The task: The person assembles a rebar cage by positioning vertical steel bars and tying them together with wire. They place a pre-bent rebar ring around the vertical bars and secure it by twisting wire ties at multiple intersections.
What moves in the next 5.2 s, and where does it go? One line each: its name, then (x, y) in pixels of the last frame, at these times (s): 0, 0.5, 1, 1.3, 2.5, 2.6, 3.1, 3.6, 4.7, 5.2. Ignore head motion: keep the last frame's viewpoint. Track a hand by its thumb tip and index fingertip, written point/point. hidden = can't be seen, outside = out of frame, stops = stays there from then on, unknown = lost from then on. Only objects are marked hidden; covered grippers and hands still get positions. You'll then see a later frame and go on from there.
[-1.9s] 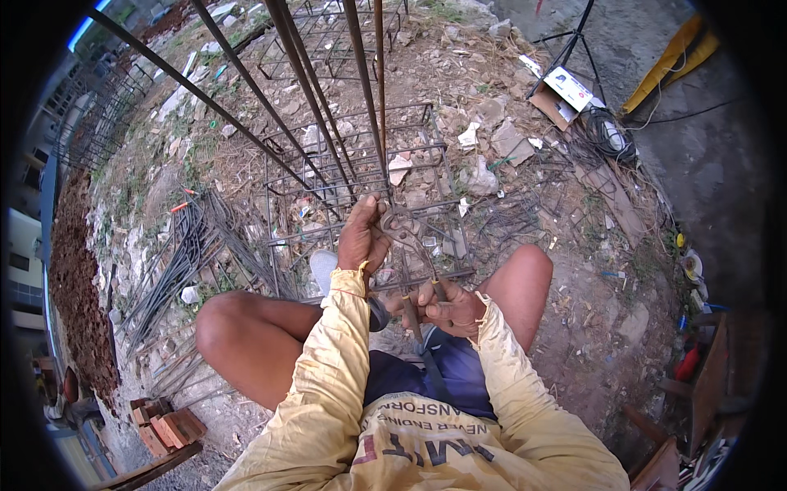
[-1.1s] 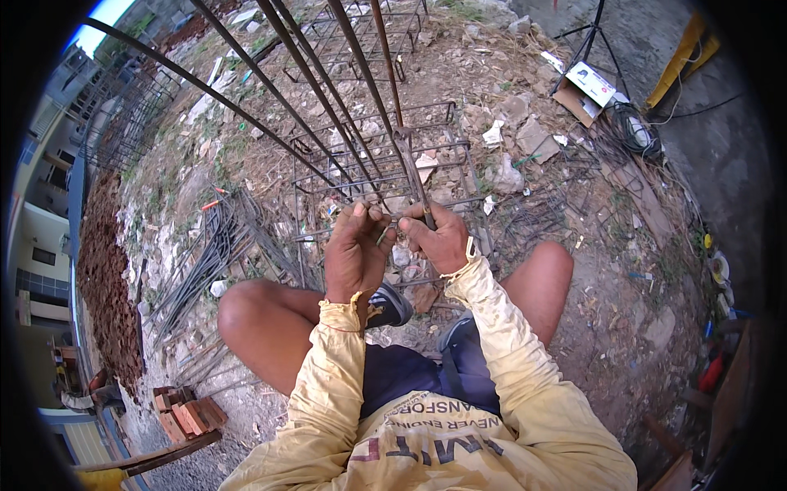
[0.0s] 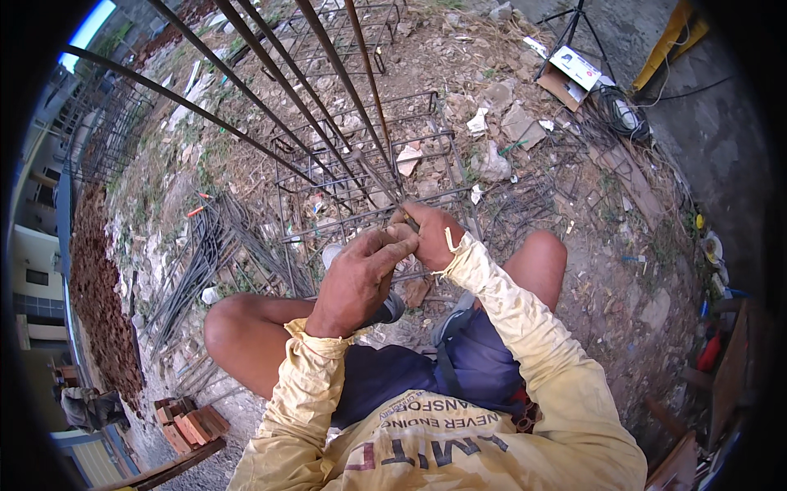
steel tying pincers: (411, 223) (403, 197) (411, 182) (408, 199) (378, 218) (390, 211) (386, 202) (387, 214) (353, 190) (348, 202)
thin tie wire: (396, 226) (384, 225) (391, 232) (374, 242) (324, 201) (319, 194) (331, 179) (332, 177) (330, 177) (321, 187)
left hand: (390, 258)/(410, 240) (359, 234)/(389, 241) (391, 256)/(387, 247) (345, 268)/(359, 253) (328, 228)/(328, 210) (320, 208)/(319, 198) (324, 183)/(334, 179) (324, 184)/(334, 179) (312, 179)/(320, 177) (313, 200)/(315, 196)
right hand: (398, 227)/(403, 220) (401, 220)/(406, 209) (405, 220)/(414, 216) (401, 238)/(409, 237) (374, 247)/(379, 236) (384, 242)/(388, 233) (375, 219)/(379, 211) (365, 232)/(371, 224) (342, 199)/(343, 191) (335, 204)/(338, 197)

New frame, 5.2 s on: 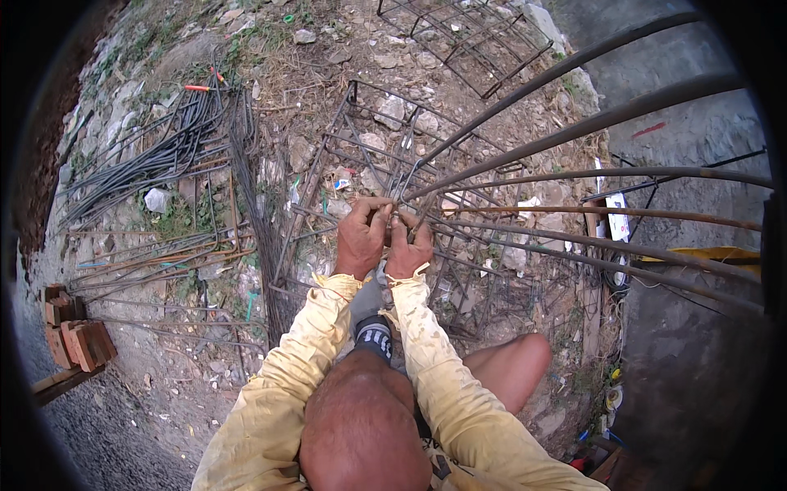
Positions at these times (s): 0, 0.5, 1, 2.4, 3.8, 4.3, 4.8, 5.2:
steel tying pincers: (412, 230) (416, 218) (415, 213) (395, 229) (392, 293) (386, 253) (379, 239) (376, 236)
thin tie wire: (397, 194) (407, 194) hidden (393, 212) (393, 212) (394, 203) stops
left hand: (386, 207)/(388, 202) (403, 209)/(399, 200) (415, 191)/(413, 170) (385, 198)/(394, 212) (391, 198)/(386, 204) (391, 199)/(386, 190) (382, 204)/(381, 196) (380, 203)/(380, 194)
right hand: (397, 221)/(403, 214) (394, 216)/(397, 209) (394, 216)/(395, 212) (378, 229)/(381, 220) (380, 297)/(385, 282) (369, 264)/(378, 244) (360, 258)/(368, 238) (357, 250)/(362, 234)

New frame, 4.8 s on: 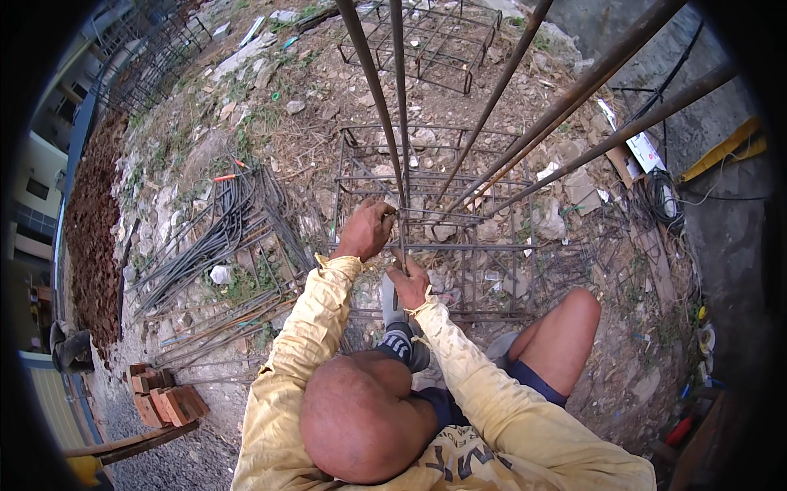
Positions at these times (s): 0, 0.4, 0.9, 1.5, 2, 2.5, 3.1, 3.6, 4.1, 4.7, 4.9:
steel tying pincers: (403, 249) (400, 246) (397, 248) (400, 249) (363, 277) (415, 320) (378, 248) (387, 268) (394, 255) stops
left hand: (391, 218)/(390, 212) (389, 218)/(388, 210) (387, 217)/(391, 217) (390, 219)/(389, 216) (399, 237)/(397, 251) (365, 206)/(373, 198) (380, 240)/(366, 232) (398, 270)/(379, 236) (398, 285)/(368, 241) (420, 298)/(372, 249) (418, 296)/(371, 247)
right hand: (391, 269)/(395, 251) (387, 263)/(388, 249) (386, 265)/(389, 257) (385, 258)/(386, 261) (368, 257)/(353, 267) (409, 297)/(406, 301) (382, 227)/(375, 238) (392, 236)/(394, 245) (397, 228)/(388, 238) stops

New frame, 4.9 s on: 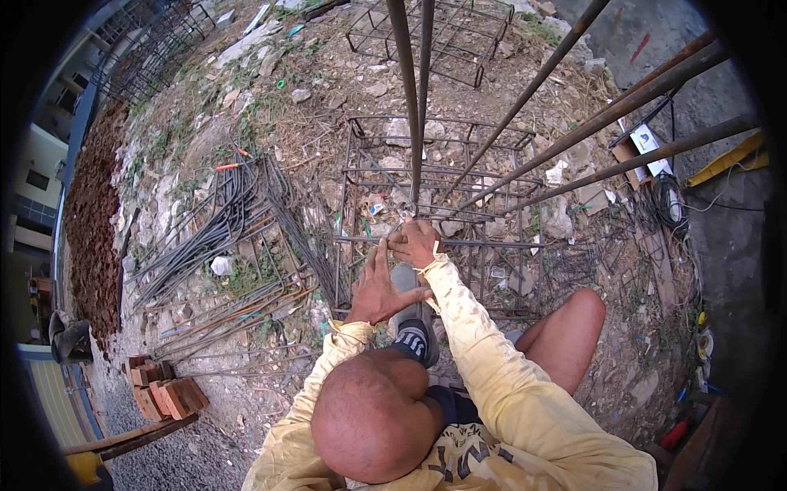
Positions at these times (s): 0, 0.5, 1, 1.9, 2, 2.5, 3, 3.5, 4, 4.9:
steel tying pincers: (405, 245) (405, 247) (421, 268) (408, 240) (406, 240) (395, 248) (416, 264) (442, 287) (364, 224) (367, 227)
left hand: (428, 294)/(380, 241) (425, 297)/(383, 240) (428, 318)/(403, 262) (410, 281)/(409, 254) (409, 278)/(411, 254) (399, 266)/(386, 246) (338, 200)/(338, 191) (336, 208)/(338, 197) (352, 249)/(347, 227) (335, 246)/(333, 222)
right hand: (409, 218)/(403, 229) (410, 224)/(403, 234) (426, 245)/(417, 251) (397, 243)/(412, 232) (396, 244)/(413, 233) (389, 244)/(402, 242) (404, 259)/(407, 259) (429, 280)/(432, 280) (371, 201)/(363, 215) (356, 214)/(352, 214)

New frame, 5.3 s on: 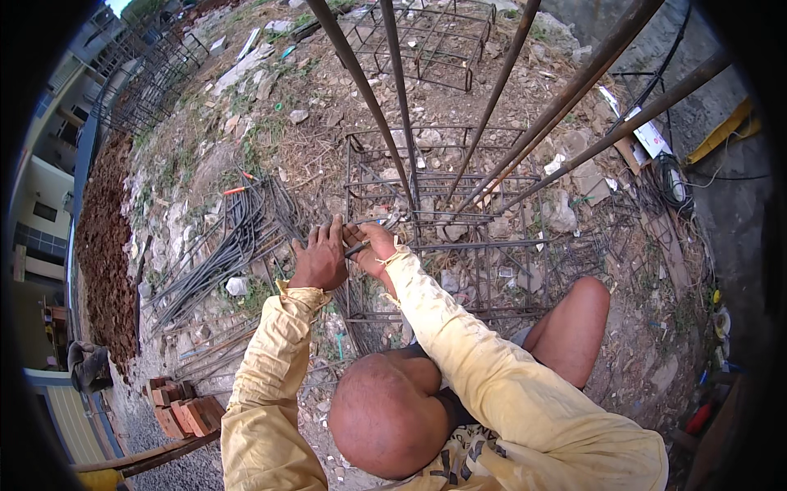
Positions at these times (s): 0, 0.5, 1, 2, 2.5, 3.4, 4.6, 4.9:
steel tying pincers: (364, 243) (369, 248) (372, 264) (368, 235) (371, 263) (377, 267) (393, 283) (431, 268)
left hand: (340, 259)/(335, 217) (367, 274)/(353, 264) (380, 295)/(375, 298) (336, 252)/(331, 247) (378, 300)/(374, 298) (388, 310)/(387, 310) (414, 318)/(387, 298) (358, 330)/(346, 328)
right hand: (362, 226)/(358, 221) (385, 218)/(373, 237) (384, 220)/(377, 240) (381, 241)/(375, 254) (384, 224)/(374, 247) (382, 233)/(376, 258) (393, 250)/(388, 266) (424, 258)/(410, 262)

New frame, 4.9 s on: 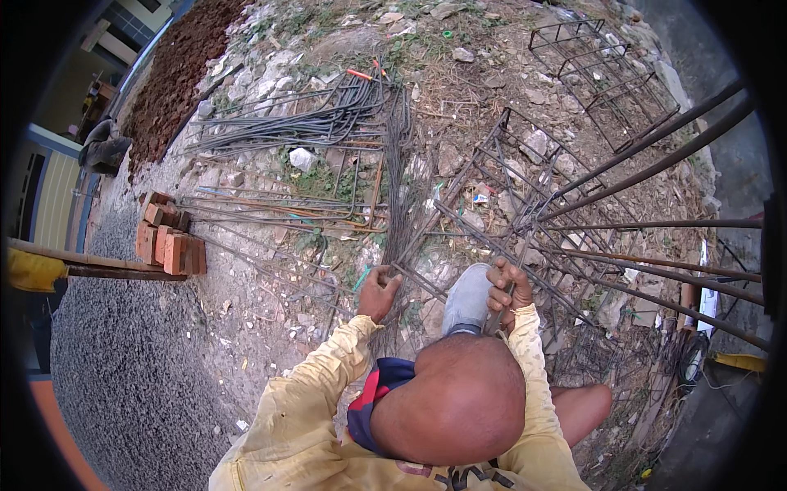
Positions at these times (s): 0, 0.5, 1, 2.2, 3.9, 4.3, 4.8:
steel tying pincers: (512, 280) (534, 277) (527, 333) (640, 429) (570, 236) hidden hidden
thin tie wire: hidden hidden (357, 236) (242, 184) (473, 329) (462, 279) (452, 238)
left hand: (399, 281)/(387, 269) (387, 237)/(382, 234) (364, 233)/(361, 238) (246, 167)/(251, 173) (456, 344)/(452, 332) (379, 358)/(377, 351) (445, 246)/(443, 244)
right hand: (514, 267)/(498, 260) (539, 269)/(512, 266) (514, 333)/(517, 323) (637, 429)/(648, 400) (532, 215)/(487, 204) unknown

